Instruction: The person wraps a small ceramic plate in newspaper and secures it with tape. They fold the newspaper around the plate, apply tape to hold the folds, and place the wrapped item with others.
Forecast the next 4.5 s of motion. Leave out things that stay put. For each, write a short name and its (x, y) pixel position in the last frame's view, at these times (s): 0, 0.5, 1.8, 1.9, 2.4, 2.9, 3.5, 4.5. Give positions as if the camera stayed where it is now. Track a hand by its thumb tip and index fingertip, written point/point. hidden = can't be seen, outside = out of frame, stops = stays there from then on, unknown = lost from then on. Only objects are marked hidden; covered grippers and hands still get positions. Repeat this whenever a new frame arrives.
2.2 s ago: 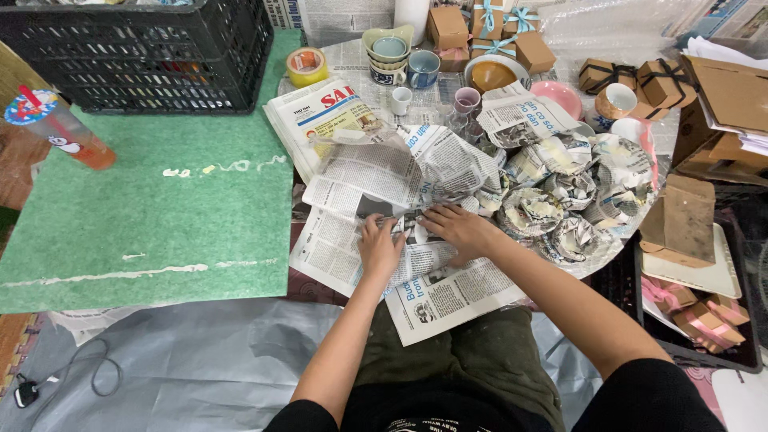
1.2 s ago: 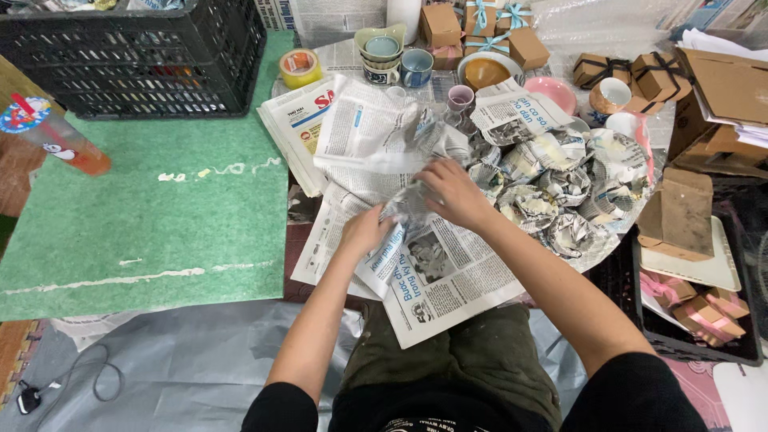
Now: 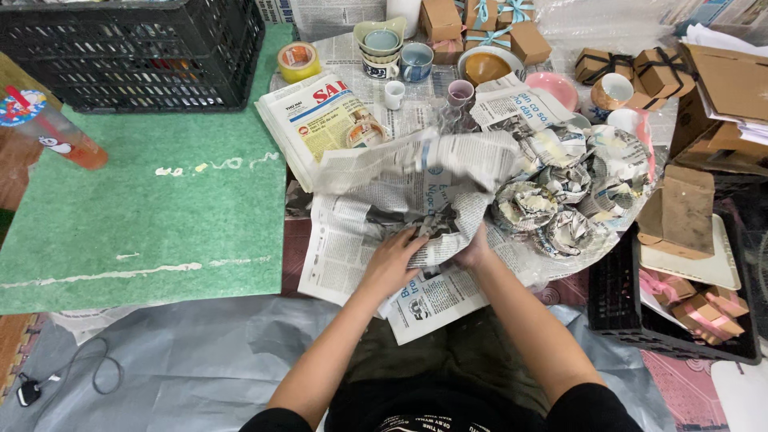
newspaper sheet wrapping a small plate: (414, 204) (403, 199) (416, 185) (411, 191) (415, 201) (418, 200) (430, 197) (425, 203)
left hand: (418, 271)/(424, 238) (384, 214)/(383, 203) (411, 215)/(419, 212) (402, 213)/(409, 208) (391, 220)/(393, 214) (391, 213)/(389, 207) (422, 207)/(410, 197) (436, 247)/(443, 241)
right hand: (467, 196)/(432, 201) (441, 198)/(429, 196) (445, 211)/(436, 217) (438, 214)/(433, 223) (468, 206)/(464, 201) (466, 213)/(463, 219) (464, 242)/(461, 243) (452, 247)/(455, 264)

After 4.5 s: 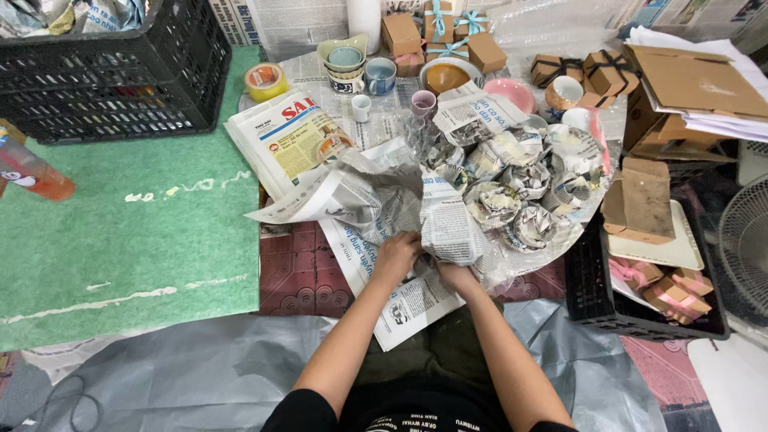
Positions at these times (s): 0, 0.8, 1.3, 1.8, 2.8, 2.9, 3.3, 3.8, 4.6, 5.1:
newspaper sheet wrapping a small plate: (402, 210) (411, 206) (408, 203) (404, 198) (411, 198) (409, 199) (398, 200) (394, 198) (390, 205) (384, 233)
left hand: (417, 252)/(422, 246) (412, 256)/(413, 232) (398, 273)/(404, 248) (440, 230)/(407, 226) (418, 281)/(414, 265) (407, 284)/(402, 270) (418, 246)/(387, 226) (418, 253)/(400, 222) (418, 263)/(407, 226) (410, 270)/(411, 236)
right hand: (432, 252)/(437, 268) (476, 224)/(476, 213) (453, 176)/(442, 176) (418, 179)/(423, 176) (430, 193)/(430, 191) (428, 192)/(428, 189) (416, 186)/(417, 180) (411, 205)/(416, 191) (413, 197)/(418, 186) (423, 144)/(428, 131)

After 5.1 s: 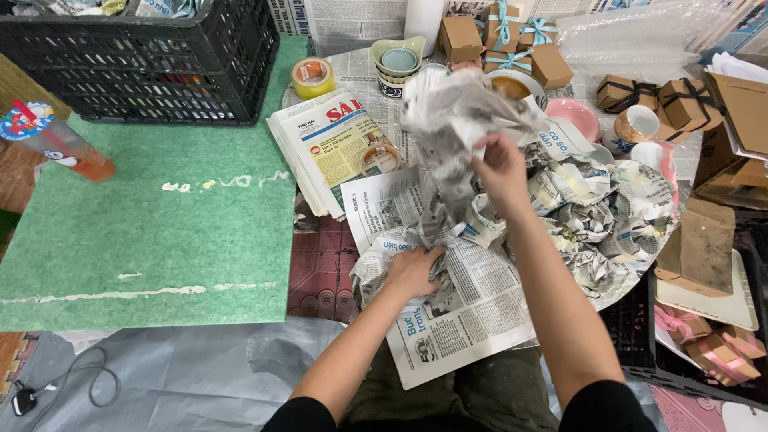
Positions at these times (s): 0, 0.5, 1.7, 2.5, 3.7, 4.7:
newspaper sheet wrapping a small plate: (414, 246) (407, 245) (413, 240) (432, 268) (459, 261) (462, 266)
long torn newspaper piece: (462, 114) (388, 143) (322, 137) stops
left hand: (436, 286)/(440, 251) (435, 288)/(437, 251) (405, 239)/(403, 218) (417, 247)/(460, 261) (396, 229)/(411, 233) (451, 245)/(429, 225)
right hand: (469, 160)/(477, 148) (445, 154)/(441, 150) (454, 209)/(453, 199) (458, 258)/(456, 251) (481, 273)/(488, 253) (472, 275)/(474, 265)

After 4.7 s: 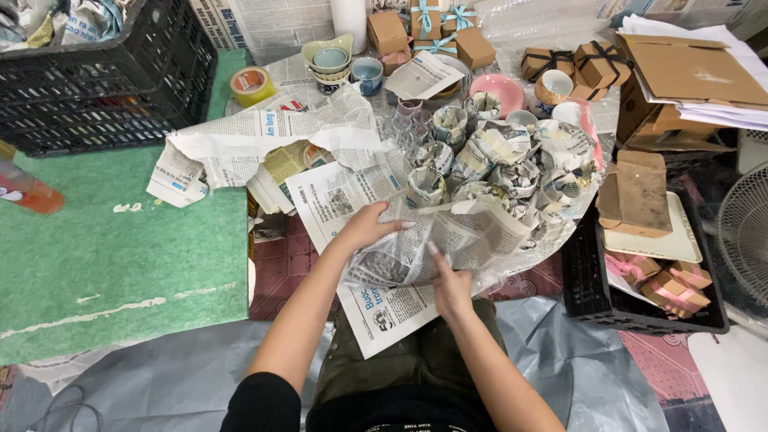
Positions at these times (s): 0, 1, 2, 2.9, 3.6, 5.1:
newspaper sheet wrapping a small plate: (426, 246) (438, 255) (411, 245) (382, 238) (361, 220) (394, 243)
smaller torn newspaper piece: hidden hidden hidden (470, 247) (387, 112) (285, 142)
left hand: (411, 227)/(391, 213) (440, 244)/(437, 224) (395, 215)/(398, 207) (358, 198)/(361, 190) (339, 185)/(340, 186) (384, 264)/(383, 257)
right hand: (435, 253)/(438, 244) (459, 253)/(456, 225) (459, 260)/(466, 205) (475, 267)/(481, 264) (400, 99)/(391, 101) (410, 272)/(412, 269)

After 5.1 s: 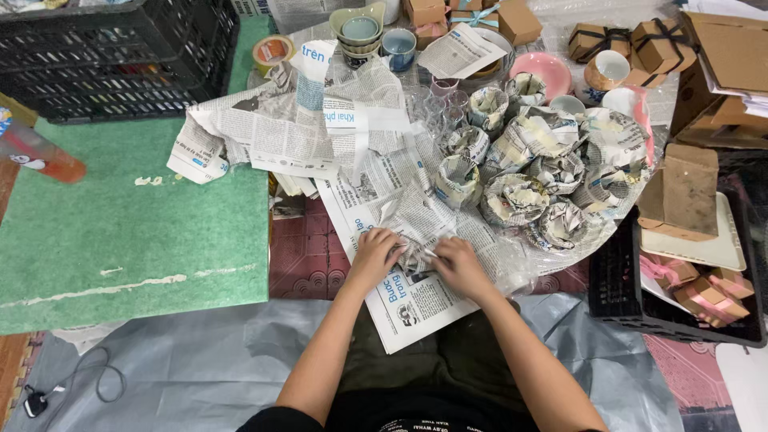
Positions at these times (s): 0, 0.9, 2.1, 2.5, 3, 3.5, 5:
newspaper sheet wrapping a small plate: (414, 230) (417, 232) (416, 230) (415, 229) (422, 244) (418, 241) (414, 234)
long torn newspaper piece: (246, 126) (246, 126) (246, 126) (246, 126) (246, 126) (269, 96) (262, 92)
smaller torn newspaper piece: (310, 120) (310, 120) (310, 120) (310, 120) (310, 120) (236, 156) (229, 197)
left hand: (403, 252)/(402, 244) (413, 260)/(413, 256) (406, 246)/(411, 240) (402, 248)/(402, 236) (386, 172)/(393, 141) (327, 101)/(318, 86) (392, 162)/(394, 155)
right hand: (429, 261)/(431, 258) (427, 249)/(432, 244) (421, 270)/(421, 259) (422, 276)/(412, 260) (451, 283)/(438, 276) (453, 289)/(438, 282) (439, 279)/(427, 268)

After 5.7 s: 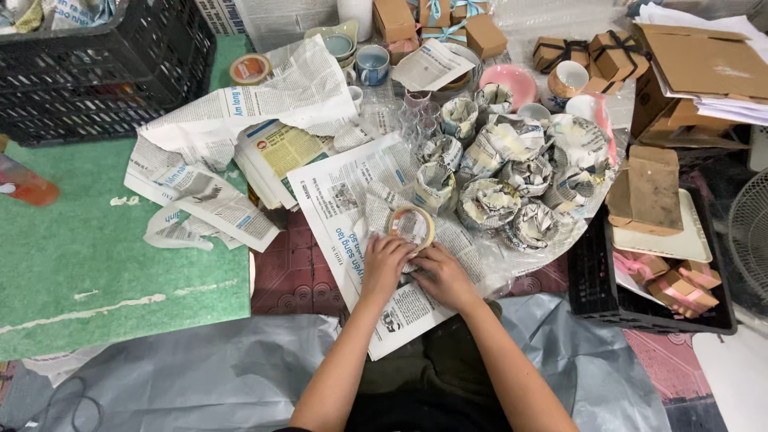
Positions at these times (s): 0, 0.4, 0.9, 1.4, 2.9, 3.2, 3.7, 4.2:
roll of cream masking tape: (410, 228) (408, 222) (416, 237) (436, 224) (450, 242) (453, 273) (449, 245) (460, 280)
left hand: (408, 255)/(411, 244) (394, 226)/(398, 222) (418, 240)/(419, 236) (438, 256)/(426, 222) (470, 253)/(460, 220) (464, 271)/(468, 244) (462, 254)/(462, 229) (466, 272)/(467, 262)
right hand: (417, 276)/(412, 262) (413, 270)/(411, 253) (431, 261)/(436, 237) (440, 254)/(443, 247) (484, 231)/(489, 231) (487, 233)/(493, 232) (504, 230)/(511, 232) (514, 218)/(522, 216)

